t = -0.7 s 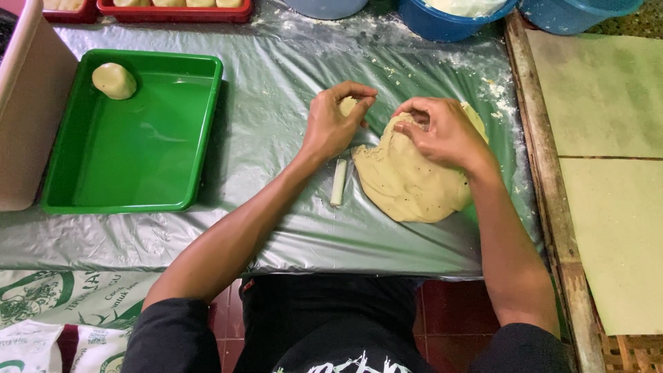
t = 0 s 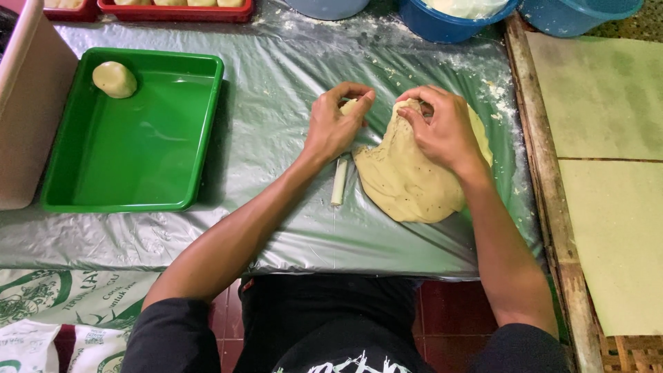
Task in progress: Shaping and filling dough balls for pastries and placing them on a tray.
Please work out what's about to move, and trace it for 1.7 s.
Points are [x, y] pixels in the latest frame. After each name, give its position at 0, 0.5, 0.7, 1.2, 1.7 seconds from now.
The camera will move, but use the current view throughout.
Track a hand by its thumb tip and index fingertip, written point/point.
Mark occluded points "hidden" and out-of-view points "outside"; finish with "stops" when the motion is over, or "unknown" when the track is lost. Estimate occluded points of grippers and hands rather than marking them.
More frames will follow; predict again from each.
small piece of yellow dough: [349, 107] [349, 110] [350, 112] [365, 126] [362, 121]
left hand: [372, 99]/[372, 94] [365, 93]/[371, 98] [363, 91]/[371, 99] [395, 134]/[395, 119] [389, 118]/[391, 119]
right hand: [394, 112]/[397, 103] [399, 98]/[399, 89] [404, 93]/[404, 84] [403, 94]/[410, 83] [404, 95]/[410, 82]

